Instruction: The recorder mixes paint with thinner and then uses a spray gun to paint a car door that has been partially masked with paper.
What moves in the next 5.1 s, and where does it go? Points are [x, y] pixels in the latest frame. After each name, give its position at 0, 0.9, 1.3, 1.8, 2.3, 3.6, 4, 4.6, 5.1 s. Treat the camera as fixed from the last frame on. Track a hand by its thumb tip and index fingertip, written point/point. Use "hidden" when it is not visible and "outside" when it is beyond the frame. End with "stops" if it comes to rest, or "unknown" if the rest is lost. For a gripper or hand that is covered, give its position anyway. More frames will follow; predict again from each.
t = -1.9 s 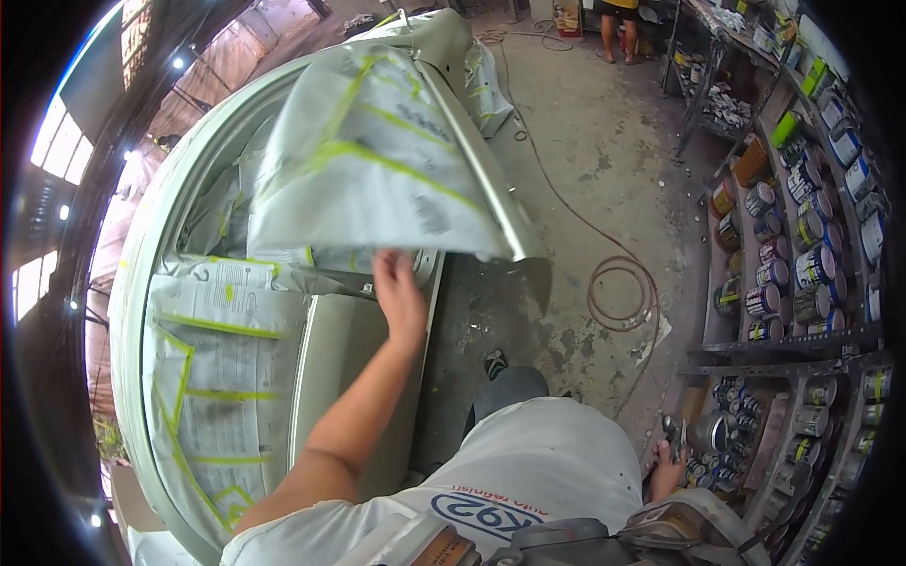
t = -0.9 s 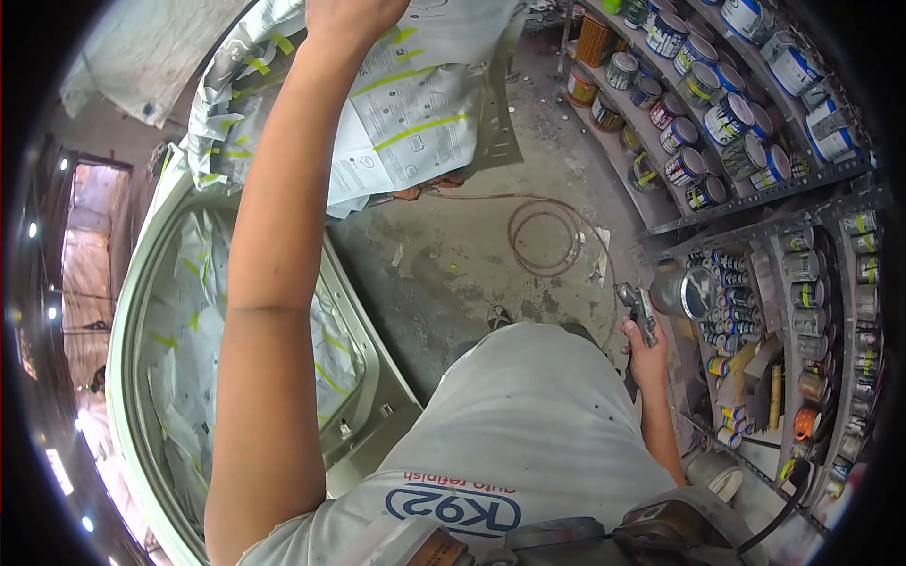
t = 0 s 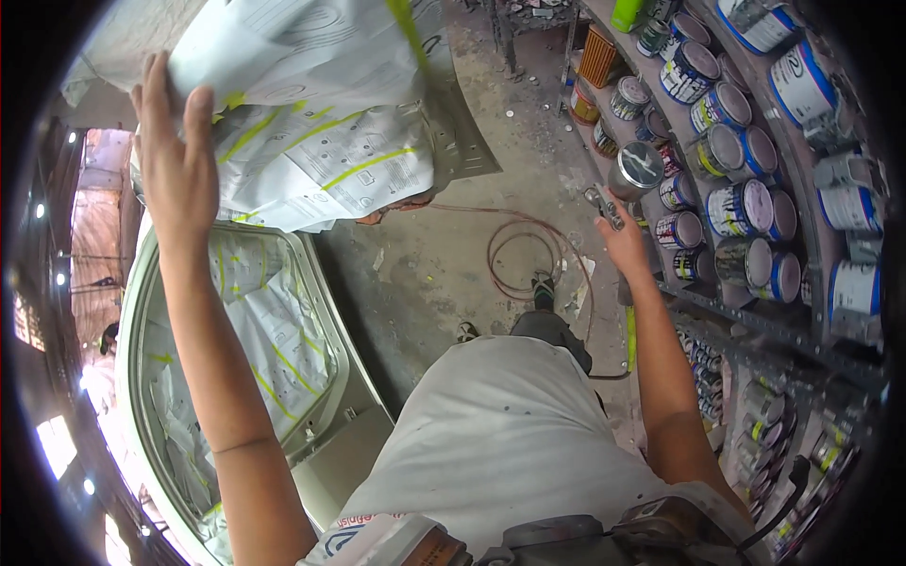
metal spray gun with cup: [616, 192] [606, 147] [596, 137] [573, 102] [557, 166] [283, 248] [284, 401] [293, 397] [280, 420]
paper-masked front car door: [326, 120] [357, 111] stops
left hand: [203, 84]/[166, 51] [612, 242]/[617, 242] [605, 227]/[609, 224] [582, 185]/[587, 182] [525, 289]/[510, 273] [468, 471]/[468, 470] [467, 436]/[482, 437] [486, 404]/[497, 403] [500, 407]/[507, 408]
right hand: [597, 222]/[604, 191] [590, 184]/[583, 147] [582, 166]/[574, 163] [561, 122]/[557, 122] [542, 180]/[541, 179] [298, 272]/[292, 255] [301, 415]/[289, 407] [309, 410]/[311, 404] [299, 436]/[284, 425]

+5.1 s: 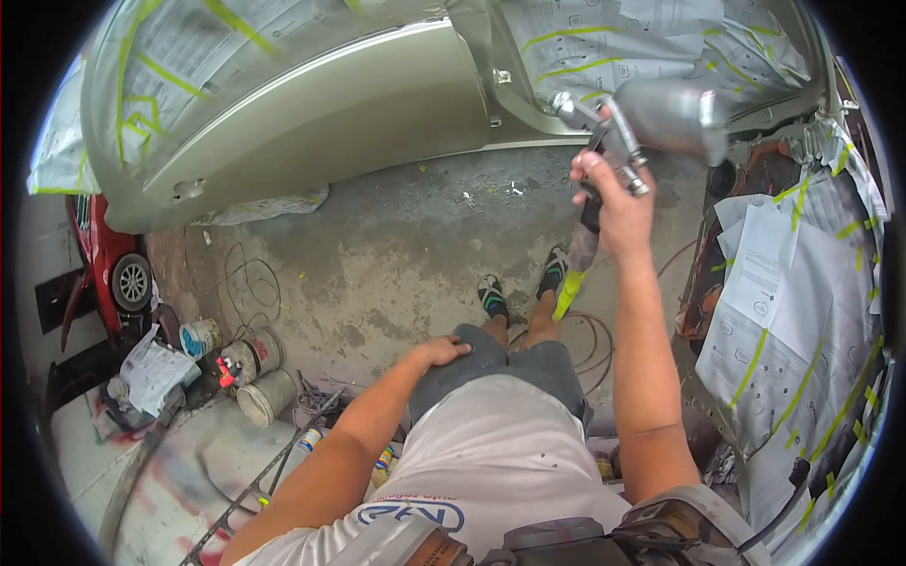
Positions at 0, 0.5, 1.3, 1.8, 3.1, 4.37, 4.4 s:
metal spray gun with cup: [626, 133] [599, 172] [525, 195] [504, 158] [622, 153] [532, 200] [536, 196]
left hand: [472, 347]/[457, 336] [503, 364]/[474, 337] [501, 344]/[495, 319] [496, 340]/[492, 322] [499, 323]/[490, 310] stops
right hand: [588, 156]/[600, 117] [574, 193]/[575, 176] [510, 208]/[515, 189] [489, 170]/[497, 155] [604, 161]/[606, 149] [523, 210]/[528, 194] [523, 207]/[529, 191]

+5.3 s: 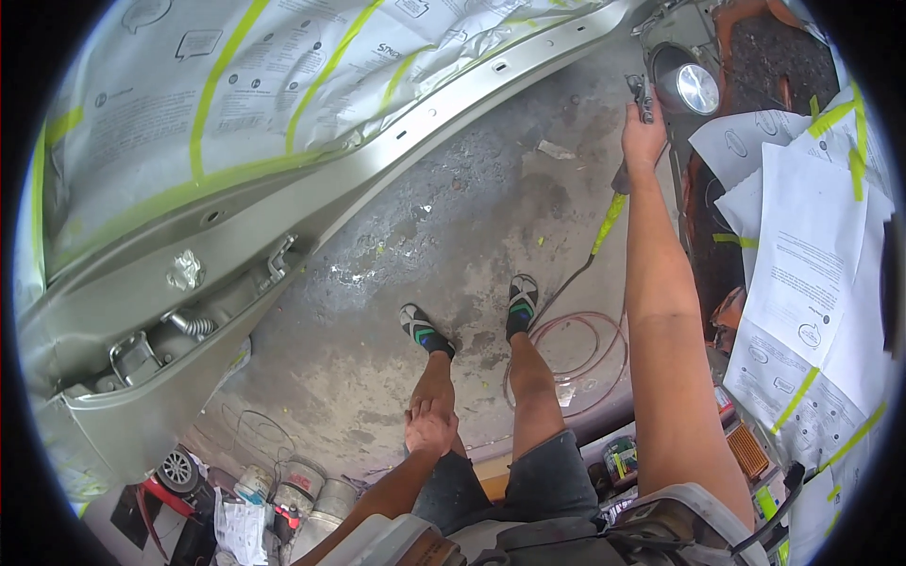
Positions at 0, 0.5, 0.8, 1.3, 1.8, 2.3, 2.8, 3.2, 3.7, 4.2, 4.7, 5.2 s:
metal spray gun with cup: [654, 96] [611, 129] [646, 104] [654, 96] [652, 58] [536, 144] [471, 261] [459, 271] [456, 354] [433, 451] [368, 483] [354, 477]
left hand: [450, 418]/[436, 397] [453, 414]/[441, 392] [450, 417]/[437, 396] [456, 414]/[442, 400] [460, 411]/[447, 400] [463, 408]/[448, 395] [458, 416]/[445, 400] [460, 414]/[449, 398] [469, 449]/[442, 424] [489, 478]/[503, 446] [460, 496]/[477, 473] [461, 500]/[476, 484]
right hand: [629, 102]/[650, 86] [587, 134]/[599, 123] [619, 106]/[644, 96] [627, 103]/[650, 85] [632, 72]/[638, 65] [517, 178]/[517, 171] [457, 302]/[452, 260] [440, 316]/[436, 269] [431, 415]/[417, 344] [406, 503]/[401, 429] [349, 518]/[339, 463] [346, 511]/[340, 471]

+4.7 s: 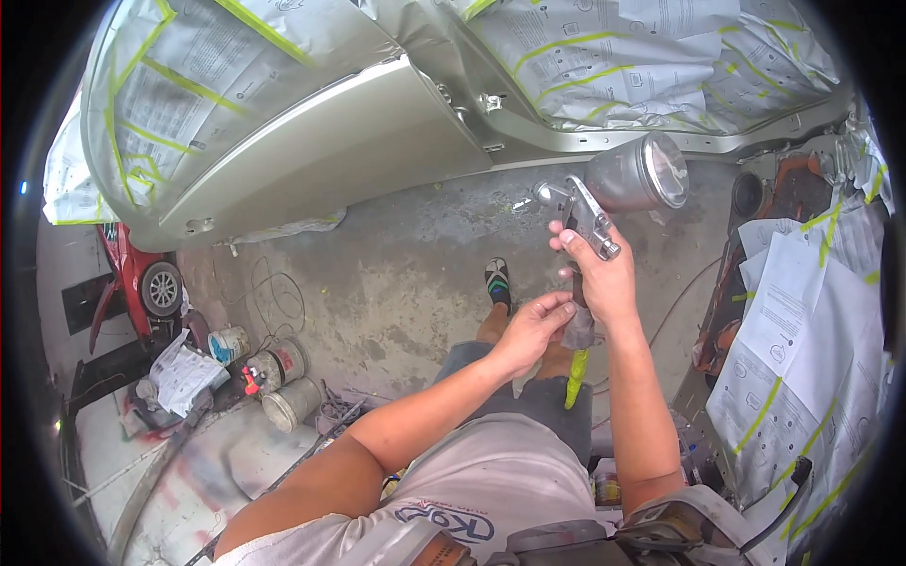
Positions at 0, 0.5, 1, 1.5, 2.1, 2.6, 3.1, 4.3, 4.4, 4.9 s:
metal spray gun with cup: [600, 207] [594, 203] [581, 136] [651, 146] [600, 206] [587, 161] [555, 188] [547, 235] [510, 232] [658, 200]
left hand: [570, 306]/[583, 300] [569, 308]/[579, 306] [546, 261]/[562, 255] [515, 359]/[505, 341] [495, 368]/[485, 344] [494, 370]/[483, 339] [498, 356]/[497, 333] [492, 337]/[489, 318] [492, 335]/[489, 317] [513, 342]/[504, 327]
right hand: [567, 229]/[570, 208] [558, 231]/[562, 216] [538, 163]/[543, 162] [614, 170]/[608, 150] [571, 225]/[578, 202] [569, 183]/[561, 157] [540, 200]/[539, 194] [526, 234]/[531, 231] [500, 245]/[504, 238] [643, 199]/[654, 194]

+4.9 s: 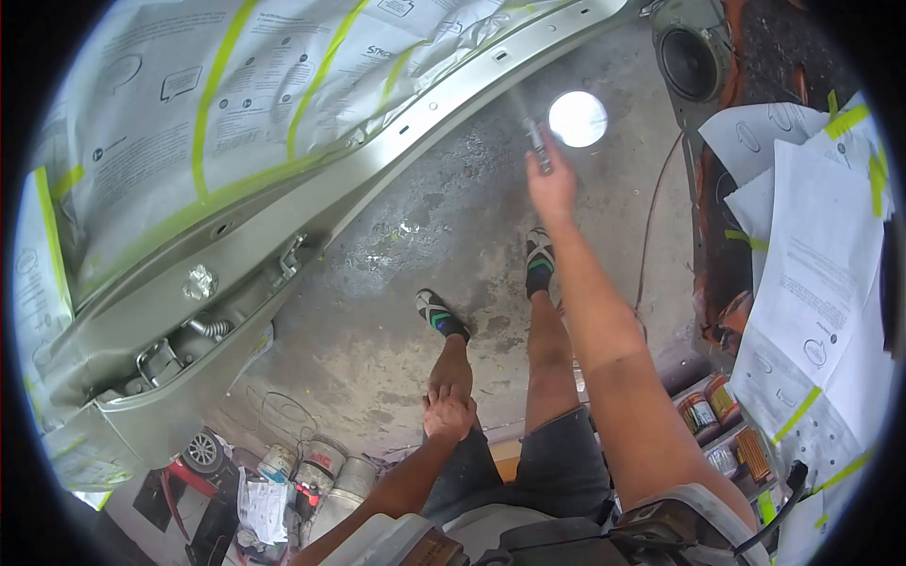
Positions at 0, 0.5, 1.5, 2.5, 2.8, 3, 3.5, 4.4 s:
metal spray gun with cup: [552, 139] [647, 78] [604, 101] [438, 524] outside outside outside [249, 511]
paper-masked rear car door: [127, 439] [127, 439] [127, 439] [127, 439] [127, 439] [127, 439] [127, 439] [148, 397]
left hand: [470, 402]/[455, 387] [481, 396]/[463, 380] [468, 396]/[453, 377] [350, 430]/[361, 407] [368, 470]/[377, 461] [363, 471]/[360, 461] [295, 461]/[297, 450] [112, 460]/[102, 450]
right hand: [530, 153]/[542, 133] [620, 85]/[638, 71] [580, 115]/[581, 107] [420, 537]/[420, 506] outside/[431, 551] outside outside [255, 515]/[246, 500]

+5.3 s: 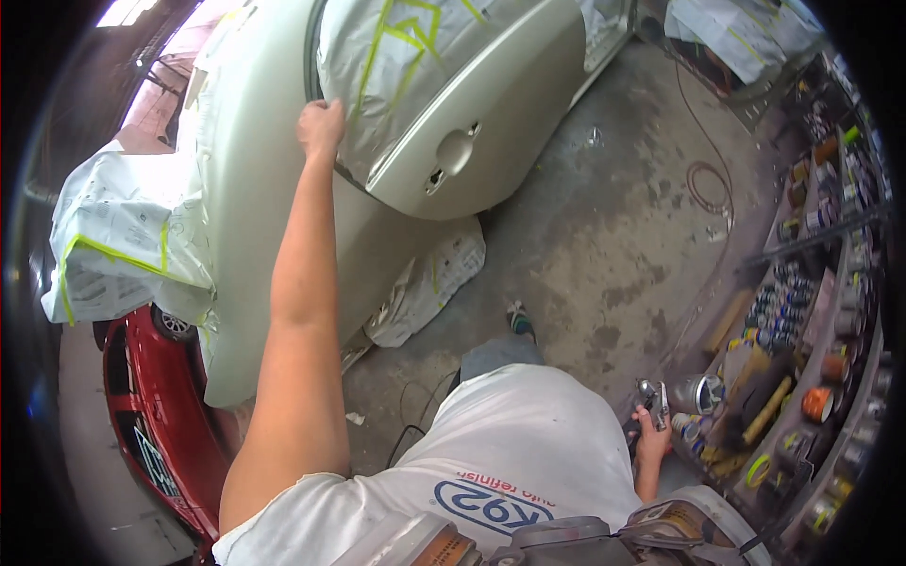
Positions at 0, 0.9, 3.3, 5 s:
metal spray gun with cup: [665, 400] [639, 402] [520, 204] [544, 183]
paper-masked rear car door: [453, 92] [614, 124] [712, 191] [677, 148]
left hand: [335, 99]/[324, 106] [670, 127]/[686, 96] [652, 63]/[686, 34] [648, 147]/[653, 153]
right hand: [642, 409]/[650, 398] [609, 399]/[641, 383] [505, 209]/[505, 189] [535, 199]/[536, 185]

